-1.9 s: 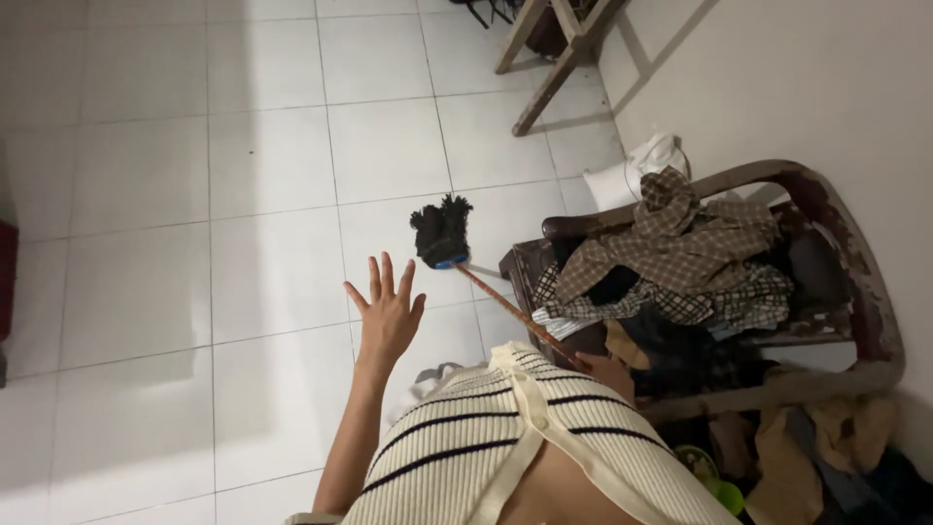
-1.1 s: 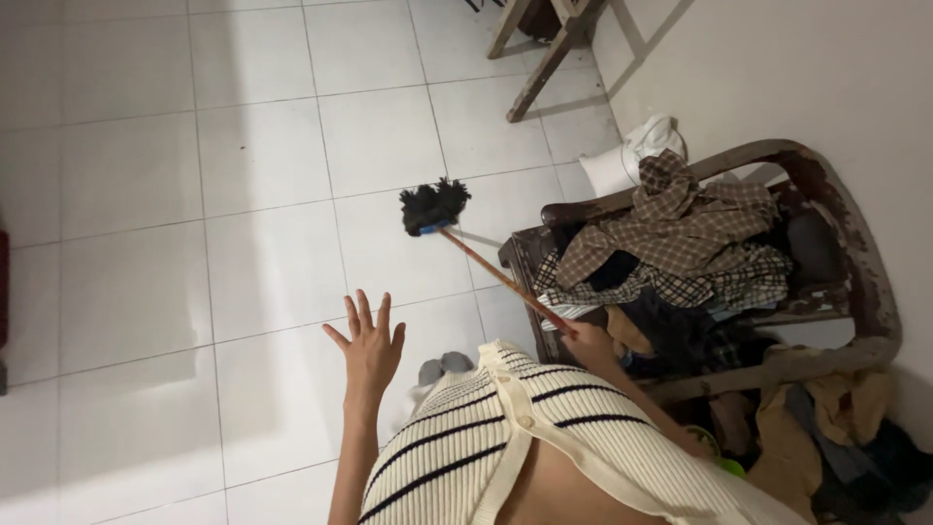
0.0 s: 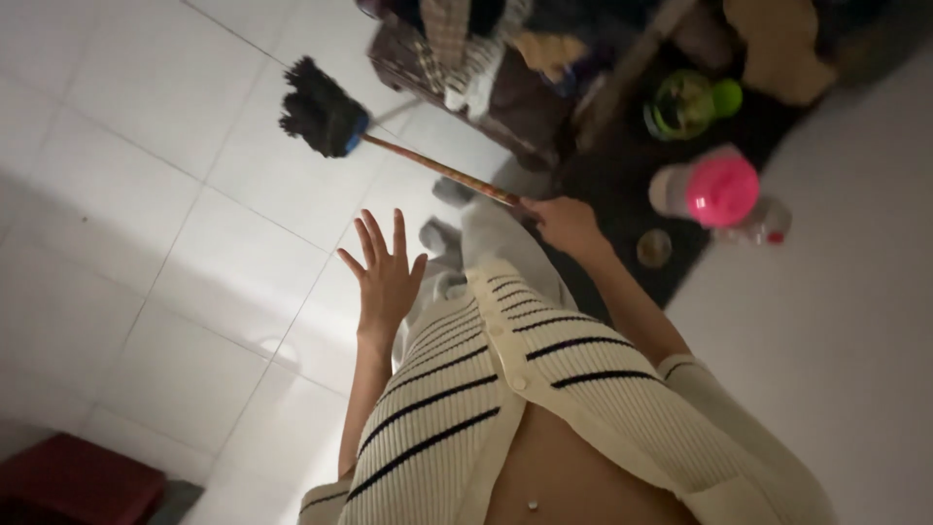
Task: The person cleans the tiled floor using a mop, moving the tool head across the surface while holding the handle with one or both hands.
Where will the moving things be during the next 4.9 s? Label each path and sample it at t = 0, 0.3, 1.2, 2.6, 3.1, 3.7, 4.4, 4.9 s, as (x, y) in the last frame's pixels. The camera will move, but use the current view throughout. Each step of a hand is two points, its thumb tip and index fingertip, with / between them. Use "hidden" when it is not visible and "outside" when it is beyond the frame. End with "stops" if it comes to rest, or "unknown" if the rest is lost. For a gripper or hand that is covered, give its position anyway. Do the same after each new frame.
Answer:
black string mop with orange handle: (401, 150) (406, 138) (399, 105) (393, 89) (394, 75) (447, 125) (393, 107) (362, 80)
left hand: (427, 255)/(394, 211) (443, 244)/(415, 197) (448, 250)/(411, 210) (409, 219)/(357, 199) (429, 210)/(376, 188) (376, 184)/(315, 157) (362, 213)/(297, 193) (374, 240)/(316, 221)
right hand: (534, 223)/(520, 197) (513, 216)/(503, 199) (514, 183)/(507, 175) (507, 163)/(503, 155) (510, 125)/(503, 115) (597, 184)/(588, 163) (511, 156)/(501, 140) (493, 141)/(478, 124)

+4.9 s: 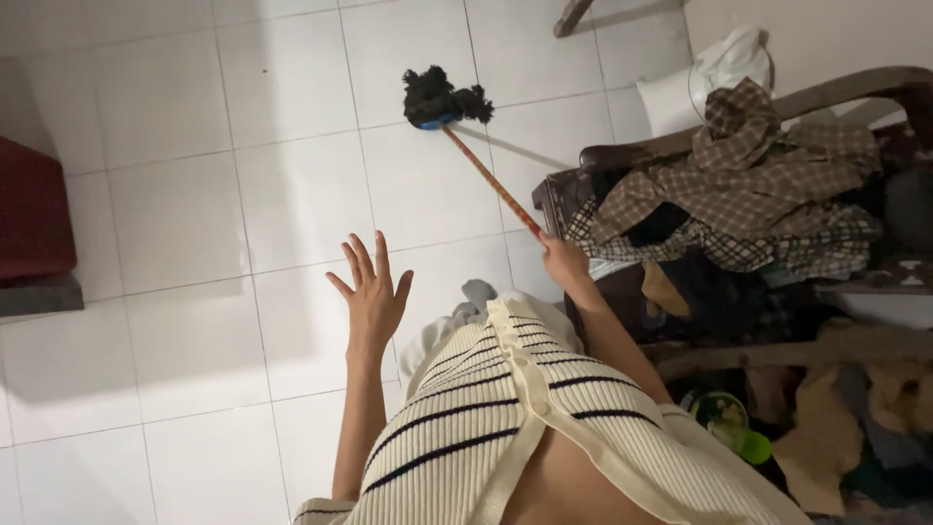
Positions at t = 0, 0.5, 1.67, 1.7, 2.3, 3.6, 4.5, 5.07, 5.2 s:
black string mop with orange handle: (469, 155) (513, 216) (468, 148) (469, 150) (525, 215) (478, 170) (476, 164) (461, 141) (464, 153)
left hand: (411, 272)/(377, 233) (445, 264)/(418, 220) (429, 269)/(398, 232) (430, 269)/(399, 231) (463, 254)/(440, 211) (433, 257)/(406, 218) (419, 251)/(389, 214) (426, 254)/(399, 219) (430, 250)/(406, 214)
right hand: (546, 250)/(541, 231) (603, 327)/(602, 303) (543, 235)/(540, 217) (544, 239)/(541, 220) (616, 317)/(617, 294) (560, 267)/(560, 243) (563, 241)/(562, 225) (537, 227)/(534, 206) (544, 251)/(545, 225)

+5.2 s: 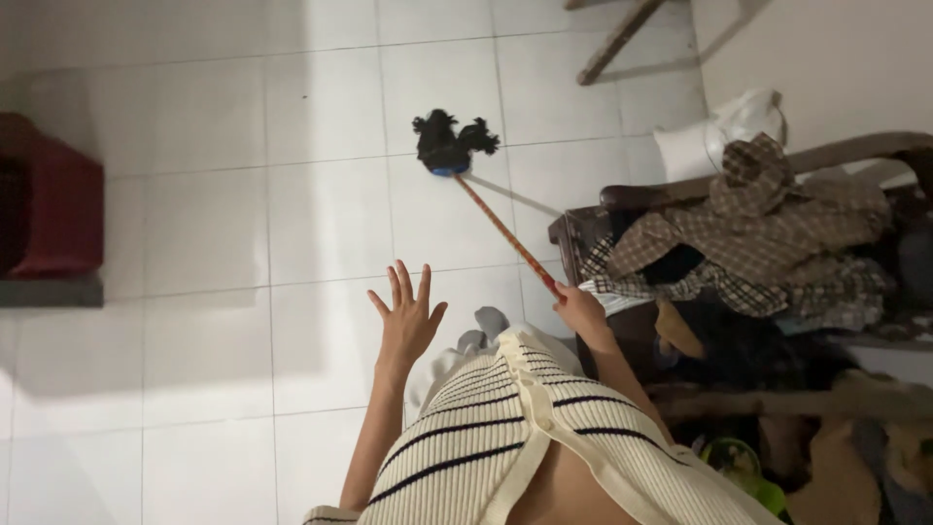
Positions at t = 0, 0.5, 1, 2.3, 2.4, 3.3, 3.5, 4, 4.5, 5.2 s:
black string mop with orange handle: (483, 206) (498, 247) (478, 211) (493, 251) (493, 254) (457, 188) (452, 188) (482, 251) (482, 243) (450, 177)
left hand: (446, 304)/(425, 267) (451, 294)/(432, 252) (426, 292)/(400, 258) (449, 304)/(428, 262) (447, 301)/(426, 260) (431, 306)/(402, 268) (430, 309)/(403, 270) (434, 301)/(411, 261) (432, 303)/(408, 263) (430, 299)/(399, 262)
right hand: (555, 307)/(557, 282) (583, 348)/(585, 326) (564, 293)/(562, 278) (592, 341)/(592, 323) (587, 340)/(589, 322) (534, 256)/(535, 242) (531, 270)/(528, 259) (588, 353)/(588, 327) (601, 332)/(605, 314) (534, 240)/(530, 228)

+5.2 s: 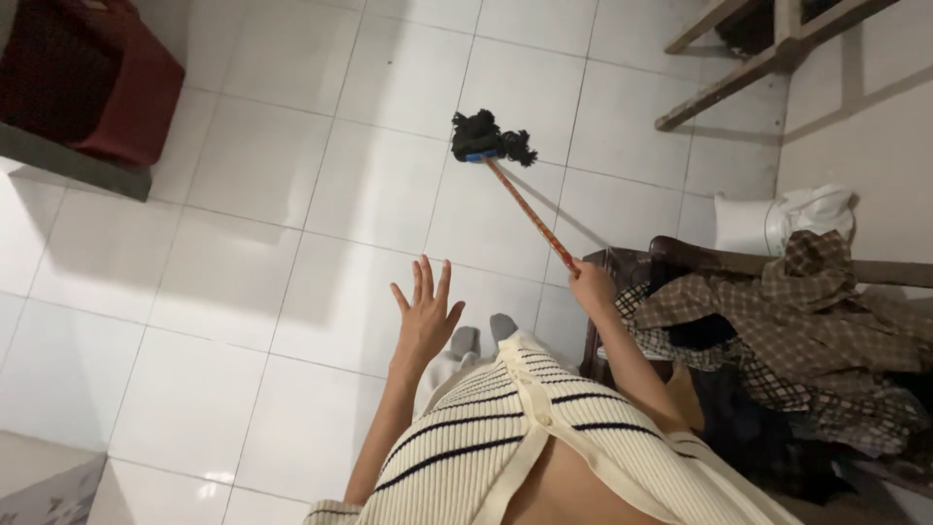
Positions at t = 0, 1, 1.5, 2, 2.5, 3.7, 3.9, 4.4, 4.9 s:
black string mop with orange handle: (510, 188) (550, 278) (549, 260) (532, 207) (539, 223) (540, 252) (528, 218) (517, 196) (546, 264)
left hand: (463, 304)/(445, 261) (500, 296)/(494, 251) (459, 317)/(440, 278) (503, 301)/(492, 256) (500, 317)/(495, 275) (498, 309)/(492, 266) (490, 299)/(482, 256) (489, 298)/(481, 257) (502, 300)/(501, 259)
right hand: (573, 272)/(572, 259) (626, 409)/(632, 387) (621, 367)/(626, 346) (577, 314)/(580, 298) (598, 347)/(608, 327) (591, 369)/(594, 346) (584, 310)/(580, 291) (574, 298)/(576, 275) (632, 371)/(637, 355)

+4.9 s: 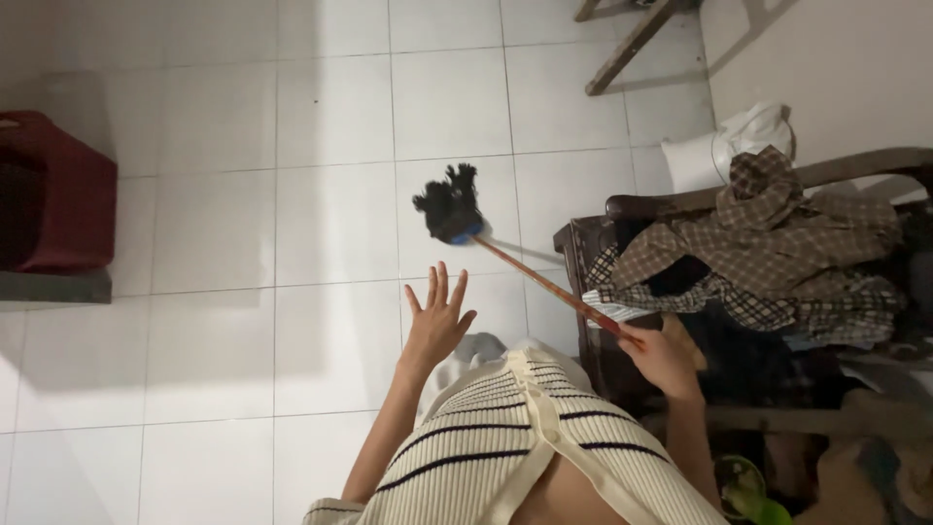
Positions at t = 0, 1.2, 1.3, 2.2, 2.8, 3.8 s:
black string mop with orange handle: (510, 261) (488, 200) (481, 186) (501, 253) (474, 227) (410, 251)
left hand: (474, 310)/(462, 270) (464, 314)/(443, 280) (463, 317)/(441, 283) (478, 310)/(463, 272) (459, 314)/(440, 278) (430, 335)/(403, 303)
right hand: (618, 342)/(620, 325) (572, 278)/(571, 267) (561, 259)/(559, 248) (610, 350)/(610, 325) (567, 301)/(561, 286) (428, 360)/(425, 351)

